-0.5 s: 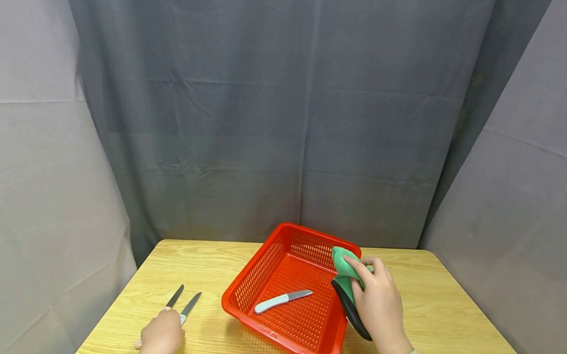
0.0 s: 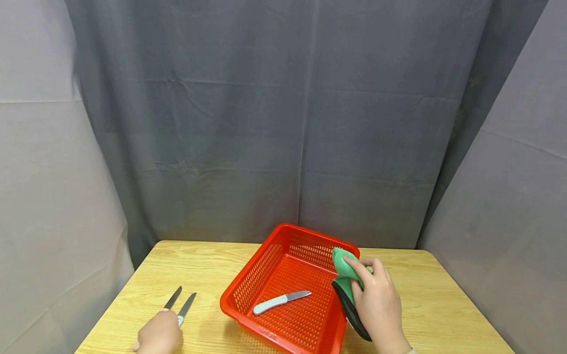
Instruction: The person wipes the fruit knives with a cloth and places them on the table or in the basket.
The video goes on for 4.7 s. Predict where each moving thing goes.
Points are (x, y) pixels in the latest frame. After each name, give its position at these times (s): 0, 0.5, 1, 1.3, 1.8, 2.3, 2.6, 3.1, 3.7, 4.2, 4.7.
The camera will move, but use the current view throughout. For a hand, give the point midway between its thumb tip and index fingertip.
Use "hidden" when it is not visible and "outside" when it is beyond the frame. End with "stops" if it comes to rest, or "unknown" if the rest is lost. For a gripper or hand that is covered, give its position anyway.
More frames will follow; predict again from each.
green and black cloth: (347, 285) (348, 285) (348, 285) (349, 285) (350, 283) (345, 282) (339, 285) (331, 289) (322, 294) (314, 298) (309, 304)
fruit knife with light blue handle: (180, 320) (180, 320) (179, 312) (183, 291) (199, 271) (221, 268) (235, 272) (254, 275) (267, 279) (274, 281) (276, 285)
right hand: (355, 266) (356, 267) (357, 266) (357, 265) (359, 264) (355, 264) (349, 267) (340, 271) (330, 276) (321, 284) (314, 288)

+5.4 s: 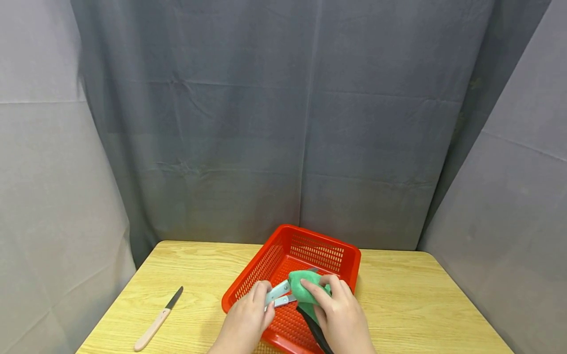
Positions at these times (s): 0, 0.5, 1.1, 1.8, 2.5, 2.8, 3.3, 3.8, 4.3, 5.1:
green and black cloth: (309, 306) (317, 299) (323, 296) (310, 304) (314, 302) (320, 299) (327, 293) (313, 301) (313, 301) (327, 292)
right hand: (314, 291) (327, 283) (333, 278) (317, 288) (321, 286) (329, 281) (337, 275) (321, 285) (321, 286) (336, 276)

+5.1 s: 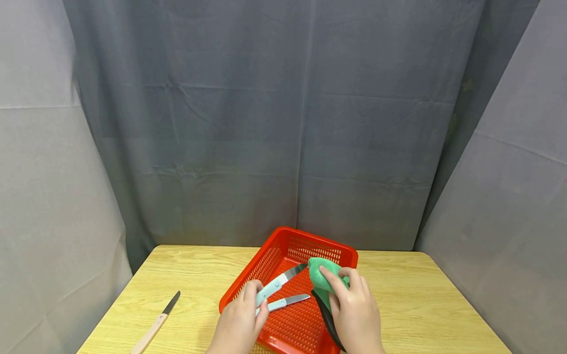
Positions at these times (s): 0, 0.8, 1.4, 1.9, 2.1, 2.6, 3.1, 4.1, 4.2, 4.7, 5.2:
green and black cloth: (324, 294) (319, 297) (313, 301) (313, 303) (315, 302) (325, 296) (324, 294) (321, 295) stops
right hand: (333, 278) (329, 281) (322, 285) (318, 289) (321, 288) (333, 279) stops

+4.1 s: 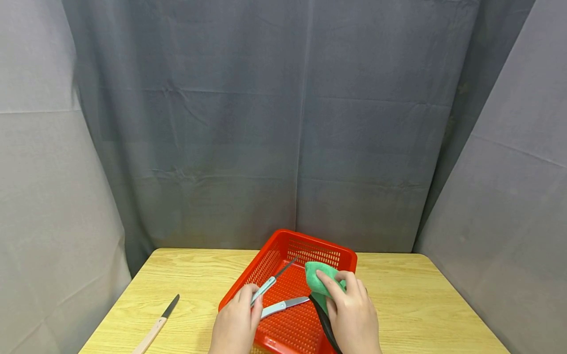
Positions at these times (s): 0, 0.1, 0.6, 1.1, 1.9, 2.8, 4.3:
green and black cloth: (321, 297) (321, 297) (320, 297) (320, 298) (314, 302) (309, 307) (324, 297)
fruit knife with light blue handle: (268, 284) (268, 284) (270, 284) (272, 288) (274, 292) (278, 295) (281, 296)
left hand: (269, 291) (269, 291) (271, 293) (272, 295) (273, 299) (276, 301) (277, 302)
right hand: (331, 282) (331, 282) (330, 282) (330, 282) (322, 287) (316, 293) (333, 280)

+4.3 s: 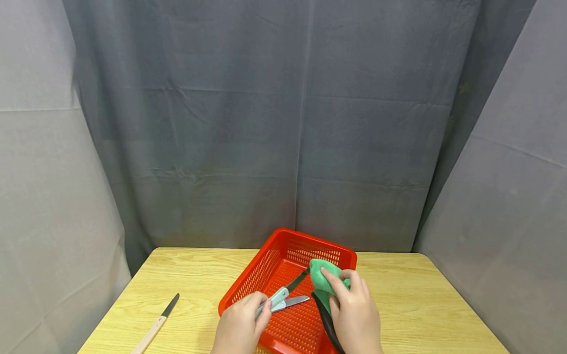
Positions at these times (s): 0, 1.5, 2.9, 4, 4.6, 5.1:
green and black cloth: (324, 296) (309, 307) (309, 306) (314, 303) (321, 298) (314, 302)
right hand: (333, 279) (315, 293) (315, 291) (322, 287) (330, 281) (323, 286)

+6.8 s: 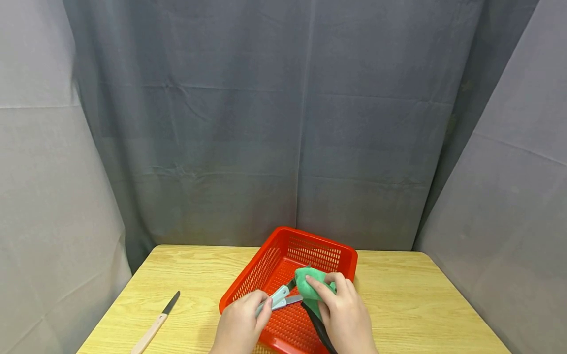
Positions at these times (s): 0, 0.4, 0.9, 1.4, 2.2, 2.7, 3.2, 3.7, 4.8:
green and black cloth: (313, 302) (321, 297) (315, 300) (307, 308) (319, 299) (326, 291) stops
fruit knife with light blue handle: (281, 294) (280, 294) (278, 292) (277, 292) (281, 295) (277, 291) (272, 287) (269, 285) (273, 287)
left hand: (279, 299) (277, 299) (275, 297) (275, 297) (278, 300) (275, 296) (272, 291) (269, 290) (274, 291)
right hand: (321, 287) (330, 280) (324, 284) (314, 292) (329, 281) (338, 276) (337, 276) stops

